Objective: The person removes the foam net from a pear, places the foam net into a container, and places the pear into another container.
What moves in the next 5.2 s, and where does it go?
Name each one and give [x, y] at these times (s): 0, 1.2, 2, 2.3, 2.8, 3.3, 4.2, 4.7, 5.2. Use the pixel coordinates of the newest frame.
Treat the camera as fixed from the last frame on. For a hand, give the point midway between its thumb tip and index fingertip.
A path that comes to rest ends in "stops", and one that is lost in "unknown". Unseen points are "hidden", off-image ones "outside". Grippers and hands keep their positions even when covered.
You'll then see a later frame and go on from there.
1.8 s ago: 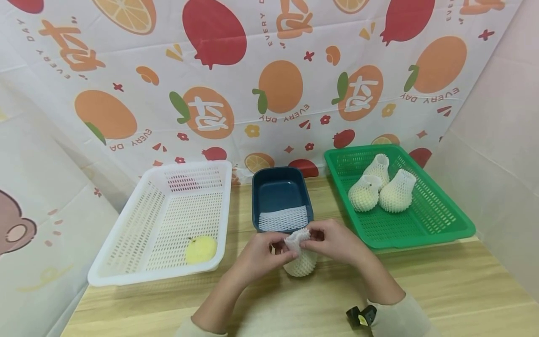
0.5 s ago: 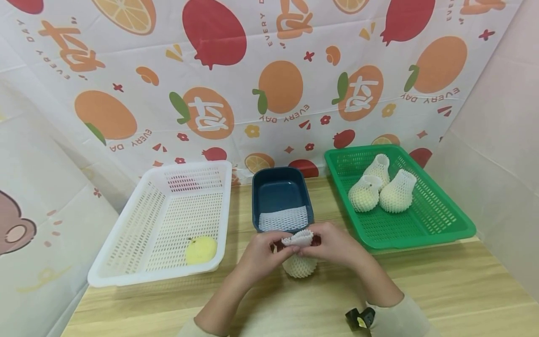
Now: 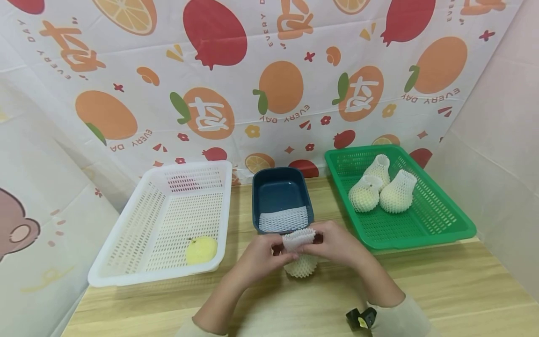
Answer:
white foam net: [300, 247] [303, 241] [308, 235] [307, 235] [306, 237] [301, 240] [291, 225] [285, 210] [280, 194]
left hand: [280, 257] [287, 249] [287, 243] [283, 241] [282, 241] [296, 245] [272, 215] [259, 206] [246, 188]
right hand: [284, 248] [280, 247] [283, 237] [282, 237] [280, 241] [283, 248] [285, 238] [289, 205] [283, 191]

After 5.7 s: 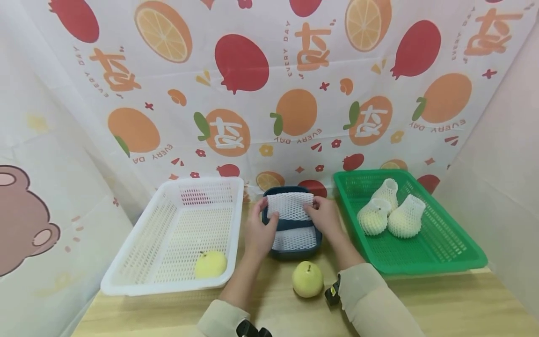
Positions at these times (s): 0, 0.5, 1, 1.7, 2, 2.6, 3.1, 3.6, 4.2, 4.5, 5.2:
yellow pear: [307, 279] [307, 279] [307, 279] [307, 279] [307, 279] [307, 279] [307, 279] [307, 279] [307, 276] [302, 264] [296, 254]
white foam net: [290, 206] [286, 212] [289, 219] [284, 219] [284, 220] [284, 218] [288, 217] stops
left hand: [257, 204] [262, 209] [274, 226] [275, 236] [274, 237] [275, 232] [280, 229] [282, 242] [292, 254] [296, 256] [284, 241]
right hand: [292, 206] [287, 211] [289, 215] [279, 220] [283, 229] [280, 221] [288, 222] [295, 266] [292, 264] [289, 253] [283, 238]

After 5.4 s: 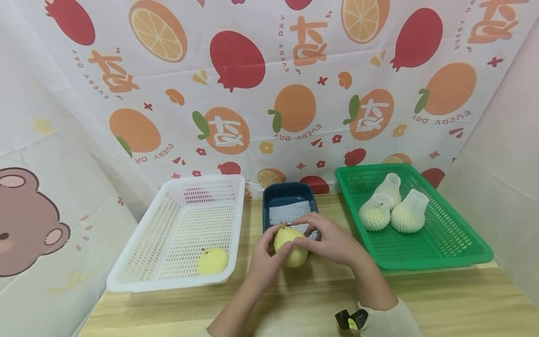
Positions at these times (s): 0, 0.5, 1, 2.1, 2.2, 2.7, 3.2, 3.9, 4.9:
yellow pear: [291, 246] [285, 239] [257, 228] [175, 250] [178, 254] [185, 263] [187, 263] [180, 266] [180, 266]
left hand: [275, 232] [264, 226] [248, 220] [165, 247] [168, 252] [176, 267] [179, 265] [188, 237] [347, 250]
right hand: [278, 235] [267, 237] [242, 232] [200, 279] [200, 279] [203, 279] [204, 279] [231, 256] [369, 198]

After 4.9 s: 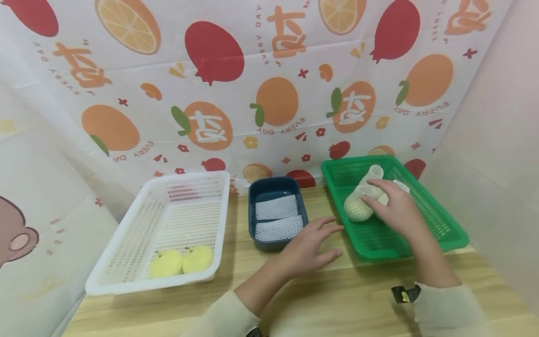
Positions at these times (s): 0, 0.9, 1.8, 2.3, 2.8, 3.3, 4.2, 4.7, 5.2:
yellow pear: [359, 207] [358, 209] [347, 204] [311, 233] [286, 255] [278, 264] [278, 268] [279, 268] [279, 272]
white foam net: [359, 203] [358, 205] [347, 200] [311, 227] [287, 250] [276, 257] [279, 262] stops
left hand: [330, 242] [346, 245] [323, 217] [311, 226] [286, 253] [271, 258] [266, 260] [265, 262] [265, 256]
right hand: [351, 190] [348, 198] [341, 189] [305, 222] [279, 245] [267, 252] [269, 258] stops

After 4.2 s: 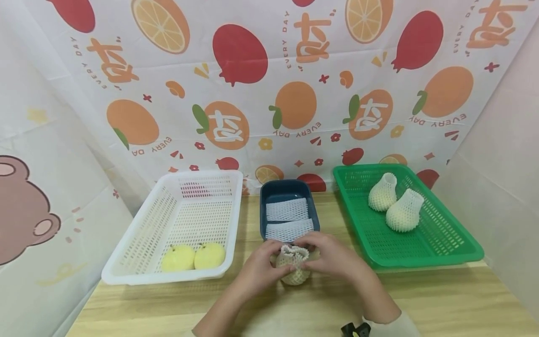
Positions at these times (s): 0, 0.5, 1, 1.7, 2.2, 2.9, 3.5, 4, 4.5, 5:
white foam net: [293, 263] [295, 264] [294, 264] [295, 263] [294, 263] [295, 260] [297, 259] [294, 253] [292, 246] [288, 240]
left hand: [279, 261] [279, 262] [279, 256] [282, 256] [284, 256] [284, 253] [278, 262] [279, 256] [279, 251] [271, 242]
right hand: [283, 259] [287, 256] [287, 258] [285, 253] [282, 254] [277, 258] [278, 255] [277, 256] [272, 255] [271, 251]

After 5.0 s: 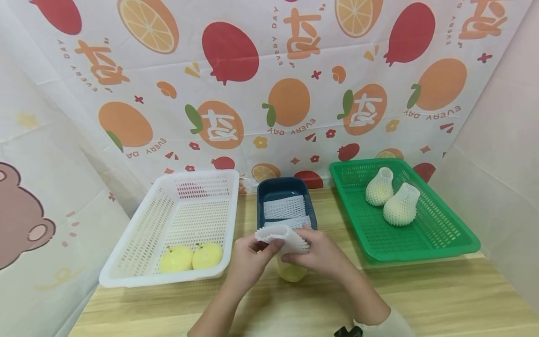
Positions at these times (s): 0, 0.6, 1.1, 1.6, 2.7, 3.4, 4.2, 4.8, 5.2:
white foam net: [284, 238] [277, 230] [279, 209] [282, 195] stops
left hand: [267, 241] [277, 227] [258, 194] [254, 184] [272, 204] [268, 208] [273, 205] [278, 212] [276, 223]
right hand: [267, 250] [264, 243] [278, 217] [286, 191] [281, 189] [273, 204] [273, 199] [274, 265] [271, 274]

